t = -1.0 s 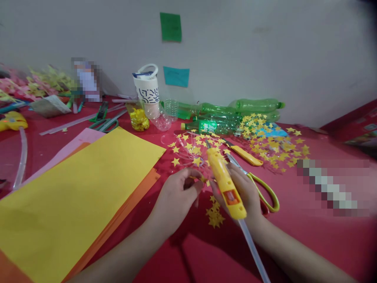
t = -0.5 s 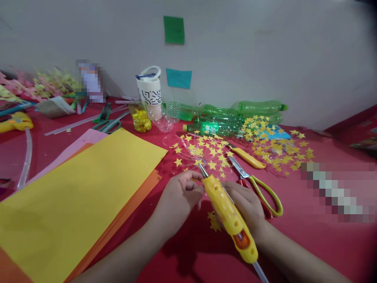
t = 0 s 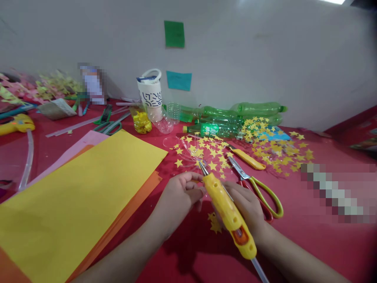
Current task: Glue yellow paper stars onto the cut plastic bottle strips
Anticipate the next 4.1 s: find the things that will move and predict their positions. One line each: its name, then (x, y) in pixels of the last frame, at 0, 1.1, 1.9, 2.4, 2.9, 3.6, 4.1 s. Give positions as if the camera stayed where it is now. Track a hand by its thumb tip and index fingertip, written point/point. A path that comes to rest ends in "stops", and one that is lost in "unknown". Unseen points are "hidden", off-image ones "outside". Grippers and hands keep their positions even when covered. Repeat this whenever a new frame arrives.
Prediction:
yellow hot glue gun: (228, 213) (282, 185) (275, 195) (277, 195) (274, 199) (250, 213) (275, 211)
left hand: (207, 188)/(208, 183) (214, 206)/(216, 209) (211, 201)/(208, 206) (216, 206)/(215, 206) (219, 205)/(218, 208) (234, 212)/(227, 211) (209, 185)/(209, 194)
right hand: (217, 208)/(215, 203) (257, 184)/(257, 179) (256, 194)/(258, 194) (257, 195)/(258, 194) (255, 198)/(263, 205) (233, 214)/(242, 217) (250, 214)/(254, 222)

